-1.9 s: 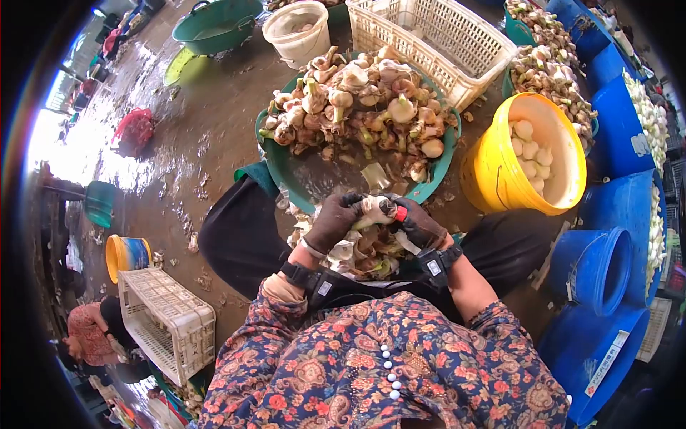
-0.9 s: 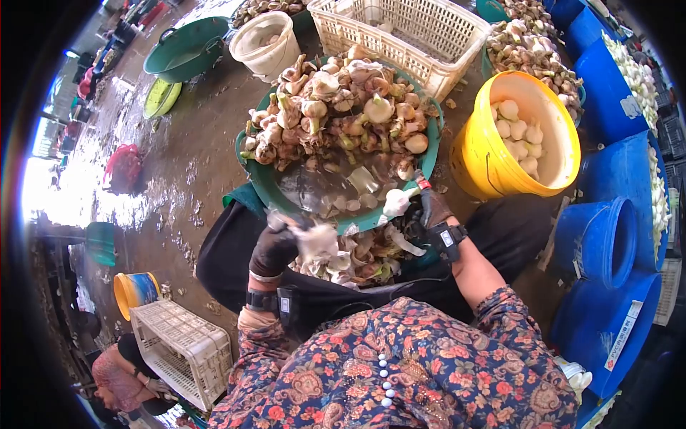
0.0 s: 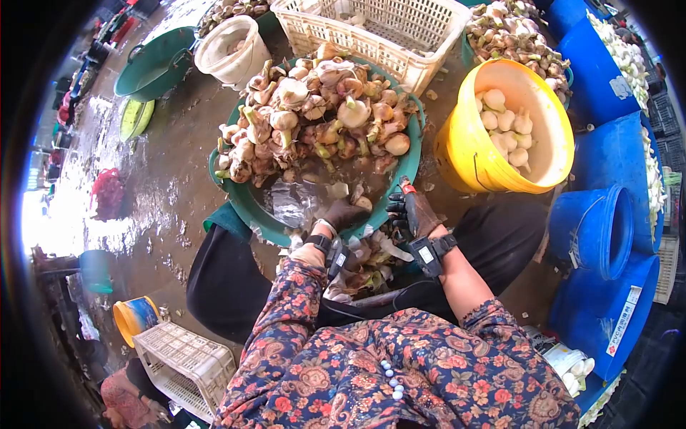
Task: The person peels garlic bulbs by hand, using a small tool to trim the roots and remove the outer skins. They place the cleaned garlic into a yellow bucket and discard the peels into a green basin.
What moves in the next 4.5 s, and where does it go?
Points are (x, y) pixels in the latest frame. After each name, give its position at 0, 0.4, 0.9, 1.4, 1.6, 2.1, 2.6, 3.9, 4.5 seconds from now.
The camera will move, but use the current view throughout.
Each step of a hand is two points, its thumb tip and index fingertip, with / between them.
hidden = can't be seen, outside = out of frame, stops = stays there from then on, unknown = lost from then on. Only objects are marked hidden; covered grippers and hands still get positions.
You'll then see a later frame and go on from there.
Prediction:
small red-handled knife: (406, 187) (388, 200) (384, 212) (372, 222) (383, 227) (376, 210) (386, 197) (386, 196) (361, 220)
garlic bulb: (362, 204) (363, 205) (354, 221) (354, 232) (354, 227) (355, 220) (363, 208) hidden hidden
left hand: (370, 208)/(367, 197) (373, 215)/(369, 206) (353, 231)/(357, 216) (354, 234)/(349, 221) (339, 225)/(346, 225) (331, 235)/(335, 229) (323, 262)/(309, 255) (348, 201)/(341, 192) (355, 249)/(327, 224)
right hand: (404, 182)/(392, 198) (384, 196)/(386, 204) (375, 205)/(366, 220) (357, 228)/(357, 224) (362, 230)/(353, 213) (365, 210)/(360, 203) (378, 192)/(368, 201) (380, 195)/(381, 201) (349, 221)/(352, 229)

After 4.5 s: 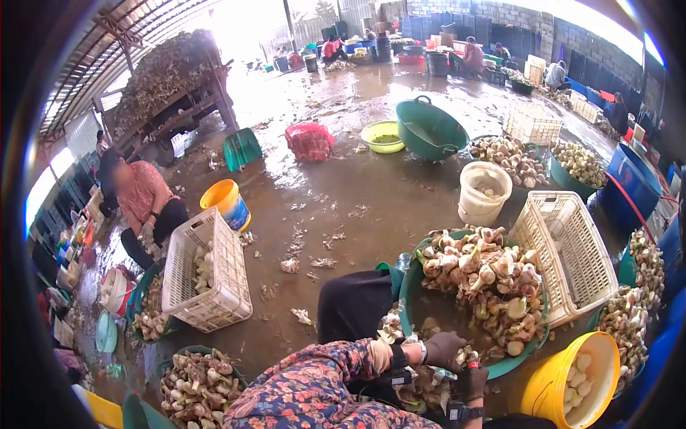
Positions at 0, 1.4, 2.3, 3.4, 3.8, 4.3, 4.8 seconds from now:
small red-handled knife: (473, 364) (459, 370) (474, 365) (497, 361) (481, 363) (493, 361) (488, 355)
garlic bulb: (464, 356) (460, 352) (464, 357) (482, 355) (473, 364) (477, 360) (468, 360)
left hand: (463, 372)/(460, 347) (454, 351)/(460, 342) (464, 368)/(471, 340) (425, 377)/(427, 370) (465, 364)/(468, 356) (471, 363)/(476, 351) (461, 370)/(471, 351)
right hand: (468, 358)/(462, 364) (460, 365)/(473, 348) (473, 358)/(469, 360) (495, 355)/(499, 346) (481, 357)/(482, 349) (490, 356)/(486, 354) (486, 353)/(475, 348)

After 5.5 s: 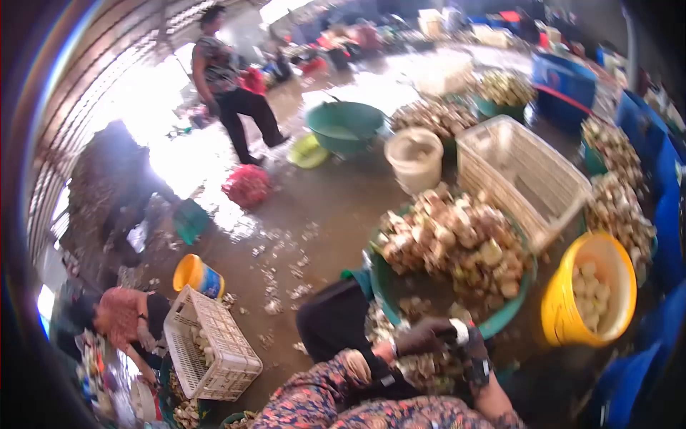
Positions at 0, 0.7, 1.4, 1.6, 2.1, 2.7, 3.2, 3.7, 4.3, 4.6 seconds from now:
small red-handled knife: (468, 323) (495, 312) (530, 309) (556, 300) (491, 313) (483, 322) (471, 331) (469, 339) (495, 318) (476, 325)
garlic bulb: (458, 331) (476, 311) (511, 301) (622, 266) hidden hidden hidden hidden hidden hidden
garlic bulb: hidden hidden hidden hidden (475, 274) (471, 313) (461, 330) (462, 315) (474, 316) (461, 315)
left hand: (455, 346)/(456, 341) (464, 325)/(468, 318) (445, 356)/(448, 348) (450, 319)/(442, 312) (479, 285)/(474, 269) (474, 323)/(470, 317) (466, 333)/(466, 323) (449, 319)/(455, 308) (435, 354)/(432, 345) (463, 317)/(462, 308)
right hand: (471, 317)/(454, 318) (488, 307)/(473, 300) (533, 301)/(519, 291) (563, 289)/(544, 279) (489, 307)/(486, 309) (473, 320)/(471, 321) (464, 333)/(460, 333) (462, 335)/(469, 310) (488, 309)/(482, 308) (473, 318)/(473, 312)

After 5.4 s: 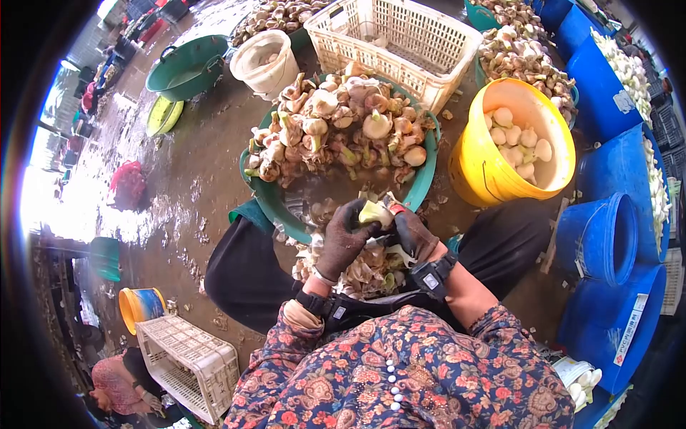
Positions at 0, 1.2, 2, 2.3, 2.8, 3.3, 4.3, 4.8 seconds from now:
small red-handled knife: (394, 207) (403, 195) (398, 205) (388, 215) (389, 222) (414, 170) (401, 210) (384, 234)
garlic bulb: (375, 214) (382, 209) (381, 217) (378, 230) (373, 234) hidden hidden hidden
garlic bulb: hidden hidden hidden hidden hidden hidden (369, 209) (377, 224)
left hand: (376, 225)/(367, 203) (332, 231)/(337, 231) (375, 247)/(368, 237) (374, 237)/(368, 231) (346, 238)/(342, 232) (367, 163)/(346, 161) (373, 221)/(371, 203) (372, 229)/(368, 222)
right hand: (384, 207)/(375, 212) (394, 195)/(383, 196) (391, 199)/(377, 208) (381, 209)/(375, 221) (383, 214)/(375, 224) (409, 158)/(396, 172) (391, 203)/(384, 211) (374, 228)/(372, 224)

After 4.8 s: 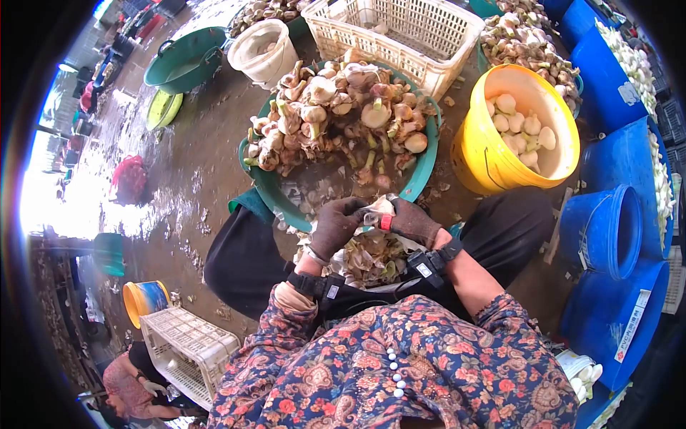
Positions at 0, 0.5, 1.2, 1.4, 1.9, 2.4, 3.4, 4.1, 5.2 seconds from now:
small red-handled knife: (384, 222) (379, 223) (491, 148) (438, 164) (386, 188) (400, 190) (395, 217) (386, 211) (397, 205)
garlic bulb: (376, 211) (359, 200) (493, 113) (551, 114) hidden hidden hidden hidden hidden
garlic bulb: (364, 176) (364, 176) (364, 176) (367, 174) (371, 189) (379, 199) (364, 219) (366, 216) (373, 203)
left hand: (371, 216)/(367, 209) (344, 195)/(354, 195) (363, 194)/(348, 183) (376, 181)/(359, 163) (376, 206)/(369, 181) (384, 214)/(366, 184) (341, 201)/(346, 205) (354, 210)/(356, 208) (362, 213)/(368, 219)
right hand: (373, 215)/(371, 211) (375, 218)/(368, 197) (482, 137)/(445, 129) (436, 149)/(410, 163) (383, 185)/(388, 188) (391, 178)/(369, 194) (376, 214)/(362, 207) (373, 210)/(366, 208) (382, 203)/(367, 198)

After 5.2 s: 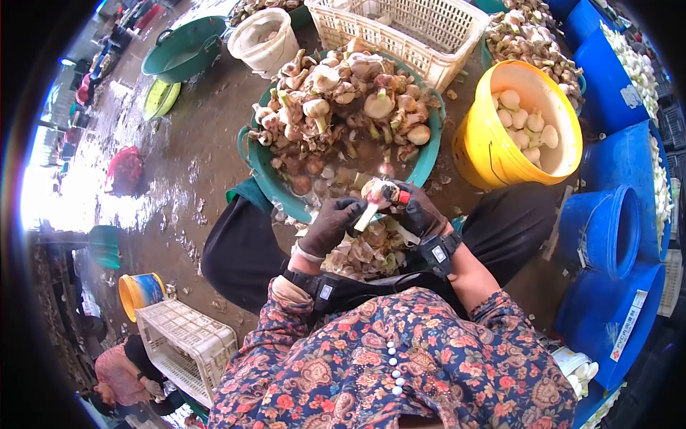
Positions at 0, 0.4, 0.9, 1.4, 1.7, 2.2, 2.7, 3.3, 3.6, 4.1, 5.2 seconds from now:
small red-handled knife: (402, 196) (379, 214) (428, 163) (416, 175) (420, 163) (429, 164) (397, 188) (391, 196) (391, 208) (410, 175) (383, 253)
garlic bulb: (377, 194) (370, 202) (395, 168) (391, 189) (396, 178) hidden hidden hidden hidden hidden hidden
garlic bulb: (386, 169) (386, 169) (386, 169) (386, 169) (389, 168) (392, 167) (381, 187) (375, 203) (367, 192) (375, 217) (366, 255)
left hand: (365, 204)/(371, 211) (361, 201)/(363, 209) (349, 223)/(334, 224) (373, 227)/(368, 217) (361, 221)/(348, 206) (401, 176)/(389, 166) (389, 203)/(381, 175) (377, 206)/(370, 184) (353, 185)/(360, 181) (358, 242)/(362, 235) (335, 199)/(333, 196)
right hand: (387, 194)/(371, 188) (376, 206)/(369, 189) (419, 159)/(406, 162) (407, 170)/(401, 175) (417, 154)/(410, 162) (422, 158)/(417, 166) (393, 184)/(397, 187) (377, 197)/(375, 205) (375, 208)/(372, 179) (402, 172)/(395, 178) (384, 259)/(390, 256)

